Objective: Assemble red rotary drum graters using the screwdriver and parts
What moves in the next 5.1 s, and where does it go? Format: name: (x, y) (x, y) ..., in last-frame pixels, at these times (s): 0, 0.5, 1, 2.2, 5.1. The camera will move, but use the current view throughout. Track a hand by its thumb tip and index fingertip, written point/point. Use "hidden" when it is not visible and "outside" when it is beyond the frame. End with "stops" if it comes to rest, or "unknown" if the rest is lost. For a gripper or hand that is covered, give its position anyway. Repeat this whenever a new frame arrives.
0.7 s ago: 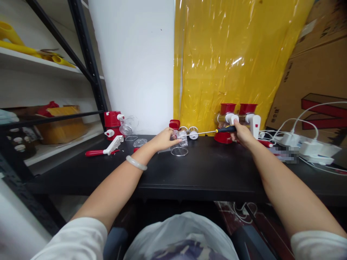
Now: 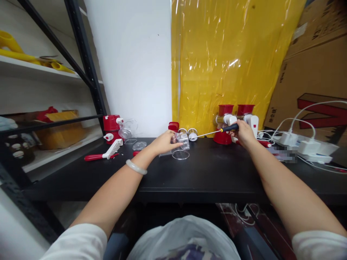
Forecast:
black and yellow screwdriver: (219, 131) (218, 135) hidden (214, 138) (205, 147)
clear plastic grater housing: (181, 144) (174, 127) (151, 125) (150, 144) (148, 143)
red grater base with white knob: (112, 123) (112, 123) (112, 123) (112, 123) (105, 122)
left hand: (183, 144)/(175, 144) (179, 132)/(181, 135) (159, 122)/(146, 125) (164, 137)/(150, 135) (117, 125)/(93, 124)

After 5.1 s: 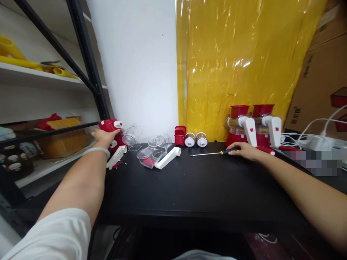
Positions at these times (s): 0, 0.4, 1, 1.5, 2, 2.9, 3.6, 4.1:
clear plastic grater housing: (152, 152) (152, 152) (152, 152) (152, 152) (152, 152) (175, 129) (187, 127) (191, 128)
red grater base with white knob: (110, 127) (101, 107) (200, 144) (201, 158) (200, 160) stops
left hand: (122, 130)/(97, 131) (109, 104)/(106, 106) (207, 156)/(199, 136) (207, 169)/(187, 141) (169, 141)/(158, 123) (168, 115)/(178, 119) (189, 139)/(187, 126) (200, 147)/(186, 127)
right hand: (229, 154)/(229, 150) (230, 156)/(229, 152) (206, 137)/(203, 127) (201, 161)/(197, 136) (202, 161)/(198, 139) (178, 150)/(170, 129) (191, 105)/(187, 99) (189, 120)/(187, 103)

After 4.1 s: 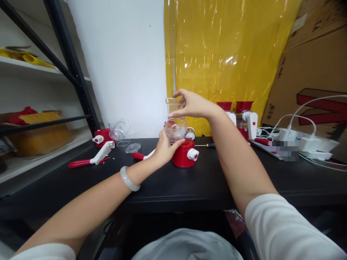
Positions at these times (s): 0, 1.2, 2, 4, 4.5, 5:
clear plastic grater housing: (175, 123) (182, 128) stops
red grater base with white knob: (184, 154) (184, 155) (183, 154) (177, 157) stops
left hand: (184, 140)/(172, 122) (184, 152)/(183, 143) (184, 152)/(182, 142) (182, 146)/(178, 131) stops
right hand: (173, 115)/(172, 99) (183, 120)/(175, 106) (174, 114)/(188, 107) unknown

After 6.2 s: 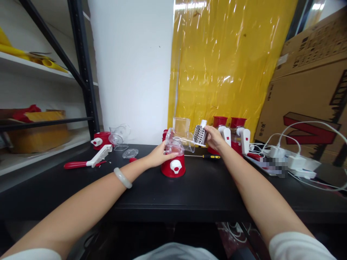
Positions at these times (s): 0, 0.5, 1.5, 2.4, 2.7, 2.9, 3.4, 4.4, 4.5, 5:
metal grater drum with white ends: (200, 134) (204, 151) (186, 143) (182, 142) (181, 142) (181, 142) (181, 143) (177, 140) stops
left hand: (177, 155)/(176, 143) (176, 155)/(174, 143) (176, 155)/(175, 143) (172, 147)/(165, 134) (172, 148)/(167, 138) (172, 147)/(169, 140) (172, 147)/(170, 140) (161, 136)/(165, 137) (160, 135)/(163, 138) (158, 134)/(159, 138)
right hand: (204, 127)/(205, 127) (200, 144)/(198, 139) (197, 128)/(193, 131) (192, 138)/(191, 133) (189, 135)/(190, 135) (188, 135)/(188, 133) (193, 144)/(187, 130) (189, 135)/(188, 129) (190, 135)/(188, 129) (182, 143)/(184, 128)

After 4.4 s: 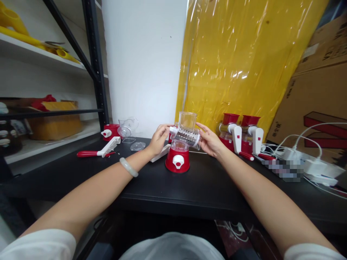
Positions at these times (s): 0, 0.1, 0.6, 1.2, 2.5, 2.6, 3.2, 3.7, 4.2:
white crank with red grip: (159, 155) (159, 155) (159, 155) (158, 155) (161, 131) (163, 131) (166, 129) stops
left hand: (170, 129)/(173, 131) (168, 128)/(171, 132) (166, 128)/(167, 132) (169, 149)/(163, 148) (164, 136)/(166, 125) (165, 136)/(167, 125) (173, 126)/(173, 116) (173, 125)/(175, 117) (174, 126)/(176, 117)
right hand: (199, 130)/(197, 124) (199, 131)/(197, 124) (191, 138)/(192, 123) (194, 136)/(195, 124) (189, 135)/(195, 124) (189, 135)/(195, 124) (192, 133)/(196, 126) stops

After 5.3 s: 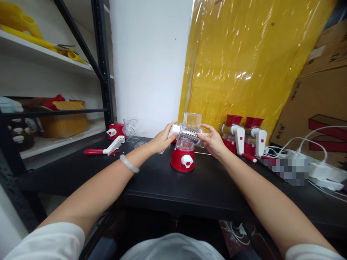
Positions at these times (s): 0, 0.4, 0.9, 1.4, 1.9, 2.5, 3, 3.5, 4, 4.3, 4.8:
metal grater drum with white ends: (190, 135) (190, 135) (192, 134) (189, 133) (187, 133) (188, 133) (186, 134) (185, 133) (190, 133) (186, 133) (183, 132)
white crank with red grip: (171, 134) (169, 140) (179, 120) (166, 144) (168, 124) (173, 116) (162, 142) (170, 115) (165, 135) (170, 114) (168, 116)
left hand: (178, 134)/(177, 122) (178, 148)/(177, 132) (173, 108)/(170, 109) (156, 163)/(152, 164) (166, 120)/(164, 121) (166, 105)/(164, 105) (153, 161)/(147, 158) (167, 97)/(167, 93) (152, 147)/(150, 144) (164, 99)/(164, 95) (164, 102)/(164, 102)
right hand: (198, 134)/(201, 126) (201, 134)/(202, 126) (200, 131)/(196, 127) (197, 132)/(196, 128) (196, 133)/(196, 128) (196, 135)/(195, 127) (194, 136)/(195, 128) (194, 136)/(193, 128) (195, 135)/(196, 129) (193, 137)/(193, 128) (192, 138)/(193, 128)

